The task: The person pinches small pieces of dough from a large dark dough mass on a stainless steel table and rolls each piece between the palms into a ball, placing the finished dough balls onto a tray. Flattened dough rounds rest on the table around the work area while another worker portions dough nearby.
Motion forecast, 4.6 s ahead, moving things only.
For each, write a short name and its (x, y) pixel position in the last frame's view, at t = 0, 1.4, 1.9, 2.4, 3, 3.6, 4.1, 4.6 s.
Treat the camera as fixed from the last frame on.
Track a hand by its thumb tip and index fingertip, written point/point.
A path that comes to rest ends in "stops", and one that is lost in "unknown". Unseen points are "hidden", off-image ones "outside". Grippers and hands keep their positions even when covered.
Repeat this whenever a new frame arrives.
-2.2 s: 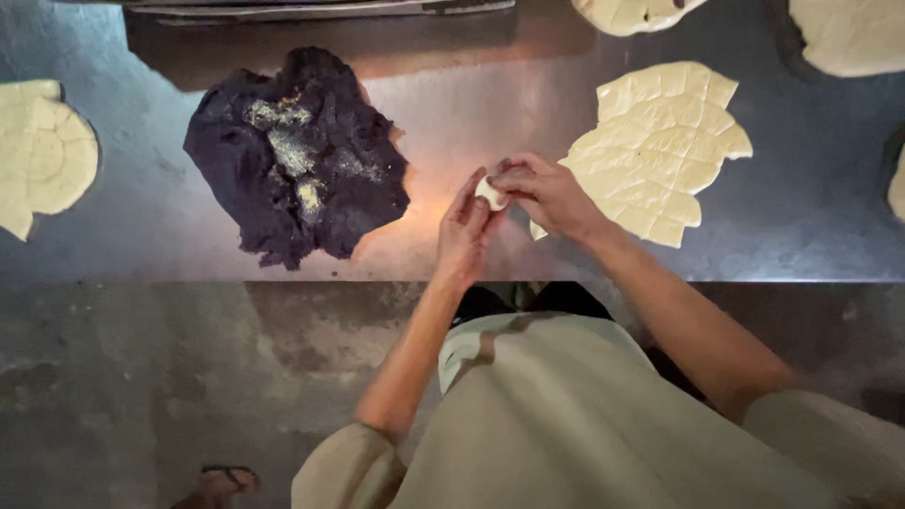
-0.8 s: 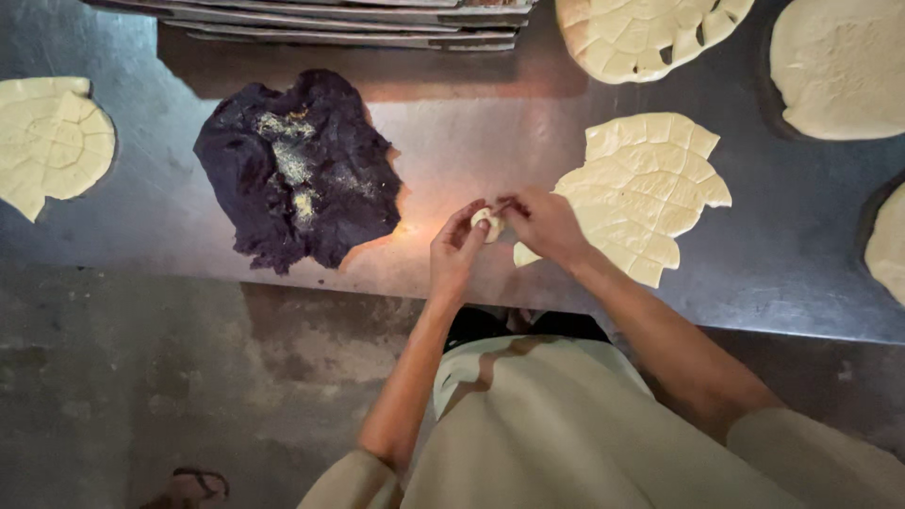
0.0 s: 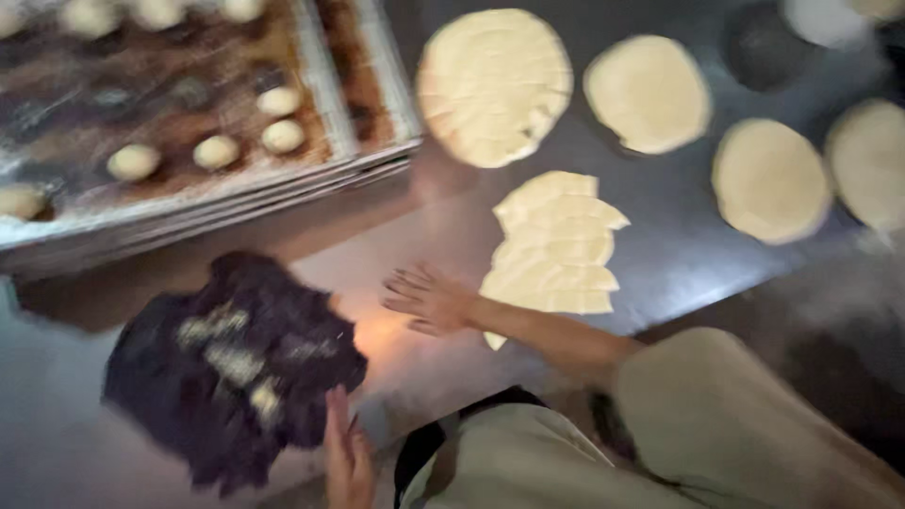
pale dough ball: hidden hidden (407, 328) (405, 329) (263, 351) (237, 367) (237, 370) (86, 116)
left hand: (356, 431)/(330, 397) (361, 346)/(368, 332) (384, 294)/(403, 281) (379, 287)/(411, 285) (272, 312)/(313, 292) (237, 329)/(270, 310) (243, 358)/(225, 311) outside/(123, 487)
right hand: (409, 333)/(385, 303) (388, 309)/(383, 292) (417, 335)/(409, 325) (430, 326)/(404, 319) (315, 344)/(274, 341) (291, 352)/(269, 339) (277, 347)/(259, 323) (160, 60)/(145, 36)

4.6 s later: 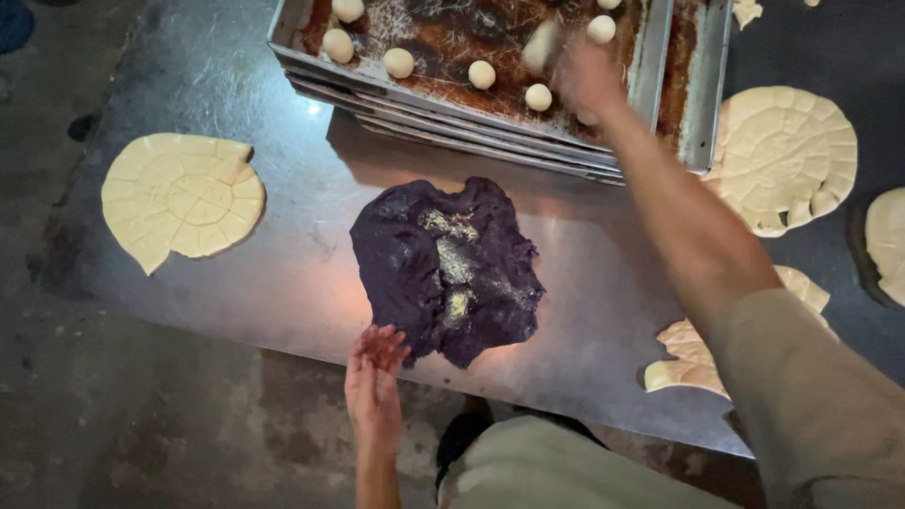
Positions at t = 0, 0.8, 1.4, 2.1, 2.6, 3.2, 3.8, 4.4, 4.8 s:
pale dough ball: (539, 48) (626, 96) (626, 96) hidden hidden hidden hidden hidden hidden
pale dough ball: hidden hidden outside (487, 409) (473, 386) (475, 390) (465, 367) (460, 374) (502, 302)
small piece of dark purple filling: hidden hidden hidden hidden hidden hidden hidden (541, 250) (555, 281)
left hand: (365, 357)/(372, 329) (686, 350)/(690, 348) (679, 378)/(681, 373) (466, 384)/(477, 377) (476, 378)/(478, 367) (481, 385)/(477, 368) (440, 342)/(470, 346) (436, 346)/(458, 358) (488, 292)/(492, 296)
right hand: (587, 25)/(591, 3) (845, 417)/(846, 417) outside (546, 254)/(548, 241) (521, 255)/(526, 239) (521, 256)/(527, 244) (498, 295)/(512, 262) (522, 257)/(522, 241) (582, 276)/(558, 276)

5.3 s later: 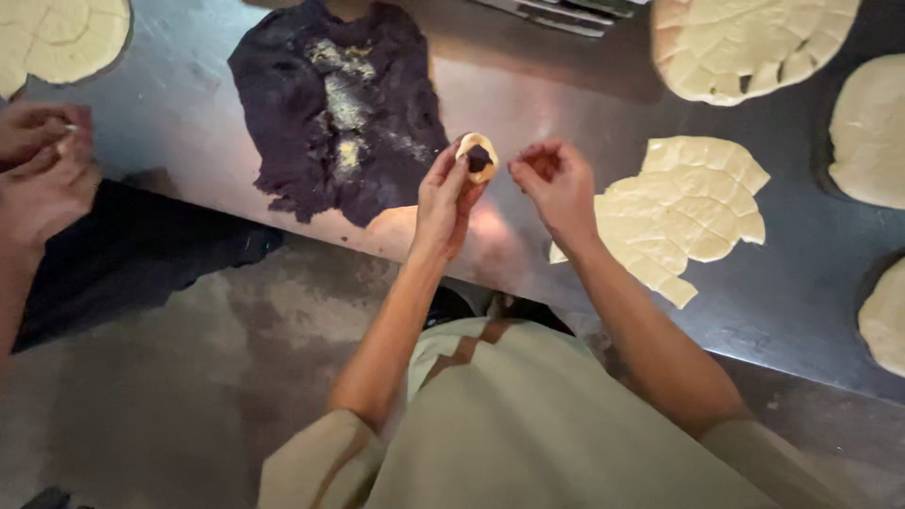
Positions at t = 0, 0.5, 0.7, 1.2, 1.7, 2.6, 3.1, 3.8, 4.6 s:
pale dough ball: (477, 157) (508, 185) (515, 193) (512, 209) (516, 207) (515, 190) (508, 202) (528, 222) hidden
small piece of dark purple filling: (478, 158) (510, 184) hidden hidden hidden hidden hidden hidden hidden
left hand: (462, 162)/(468, 144) (498, 184)/(499, 155) (506, 192)/(511, 166) (499, 224)/(506, 199) (501, 217)/(511, 199) (507, 195)/(512, 183) (500, 202)/(499, 174) (525, 222)/(523, 196) (519, 218)/(526, 186)
right hand: (513, 165)/(524, 154) (526, 209)/(504, 172) (530, 191)/(524, 173) (523, 205)/(519, 179) (527, 215)/(516, 197) (518, 204)/(515, 192) (519, 201)/(515, 190) (543, 220)/(543, 209) (605, 191)/(636, 139)

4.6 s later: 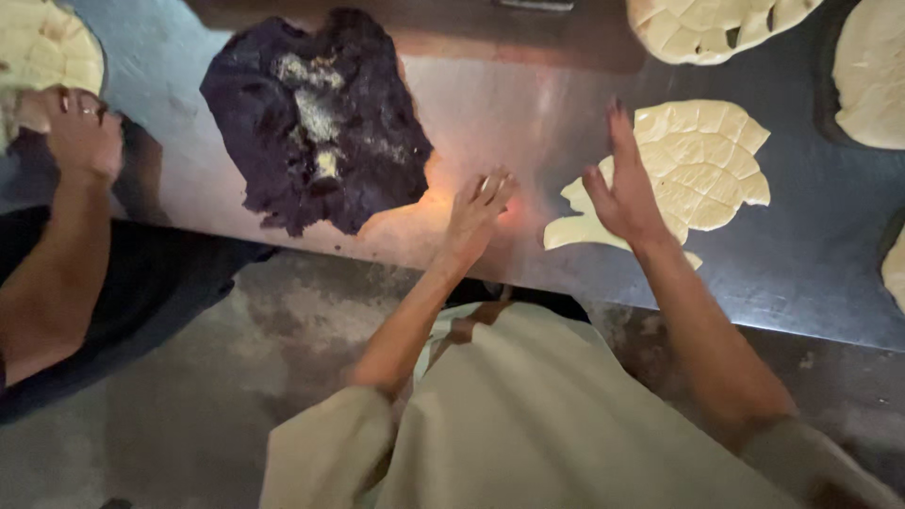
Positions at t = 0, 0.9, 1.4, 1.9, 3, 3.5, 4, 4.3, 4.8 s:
pale dough ball: hidden hidden (490, 174) (490, 177) (492, 180) (504, 122) outside hidden hidden
left hand: (508, 206)/(511, 172) (455, 211)/(466, 201) (465, 169)/(500, 147) (482, 172)/(495, 145) (388, 247)/(395, 227) (370, 259)/(376, 241) (315, 270)/(317, 249) (343, 257)/(348, 232) (596, 249)/(606, 229)
right hand: (589, 170)/(614, 112) (505, 218)/(503, 197) (503, 204)/(496, 180) (510, 189)/(511, 153) (455, 140)/(457, 116) (491, 136)/(494, 109) outside (640, 36)/(639, 23) (671, 263)/(687, 259)

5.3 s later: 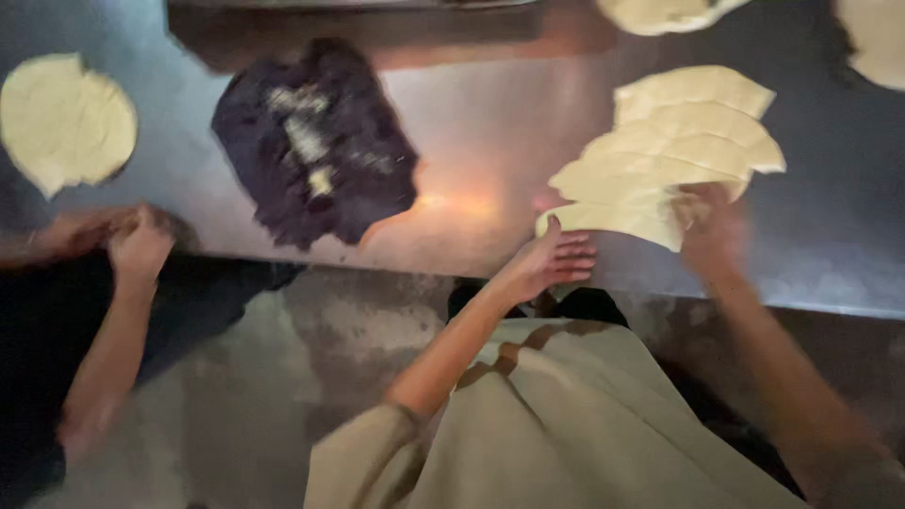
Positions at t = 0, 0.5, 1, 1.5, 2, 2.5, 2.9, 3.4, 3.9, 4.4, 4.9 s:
pale dough ball: (687, 212) (381, 252) (361, 220) (361, 212) (422, 170) (496, 183) (485, 204) (489, 205) (487, 205) (486, 192) (479, 181)
small piece of dark purple filling: hidden hidden (433, 162) (424, 151) (417, 142) (492, 187) hidden hidden hidden hidden hidden
left hand: (553, 222)/(583, 243) (388, 253)/(387, 235) (344, 212)/(364, 202) (331, 190)/(359, 207) (413, 177)/(417, 160) (497, 196)/(491, 162) (478, 205)/(482, 184) (481, 217)/(479, 199) (483, 217)/(485, 194) (479, 200)/(481, 191) (481, 200)/(468, 155)
right hand: (678, 207)/(685, 192) (403, 155)/(414, 131) (419, 141)/(428, 142) (419, 171)/(414, 141) (445, 207)/(430, 158) (505, 181)/(503, 170) (495, 214)/(494, 195) (490, 201)/(485, 179) (495, 214)/(490, 199) (492, 195)/(488, 182) (484, 195)/(478, 173)

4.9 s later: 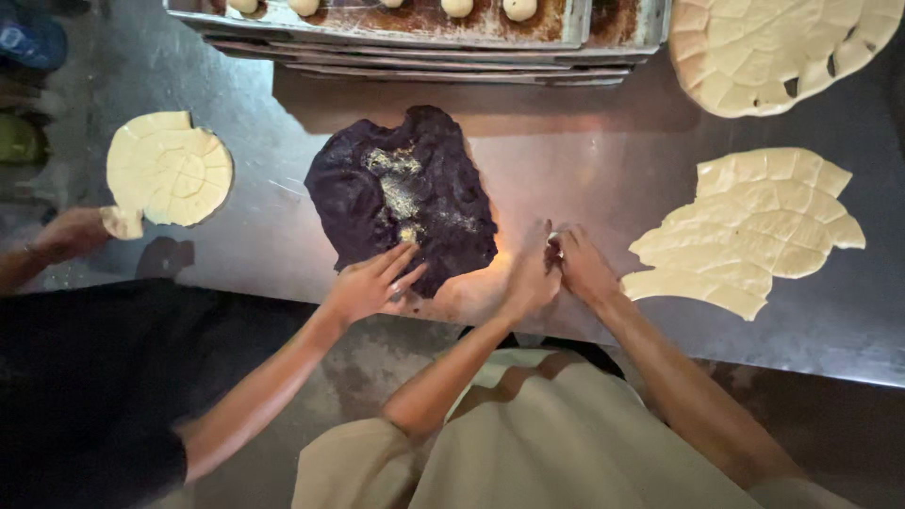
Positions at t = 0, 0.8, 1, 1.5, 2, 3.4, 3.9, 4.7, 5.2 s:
pale dough ball: (553, 243) (617, 241) (618, 244) (599, 242) (599, 244) hidden hidden (593, 180) hidden
left hand: (555, 261)/(545, 219) (606, 244)/(607, 217) (610, 253)/(603, 224) (582, 242)/(597, 225) (578, 232)/(598, 215) (456, 302)/(447, 272) (479, 297)/(478, 277) (453, 288)/(462, 275) (436, 291)/(444, 279)
right hand: (556, 256)/(552, 236) (638, 240)/(631, 228) (643, 239)/(639, 223) (621, 251)/(616, 238) (618, 255)/(614, 236) (533, 225)/(551, 184) (523, 231)/(521, 191) (585, 191)/(575, 153) unknown

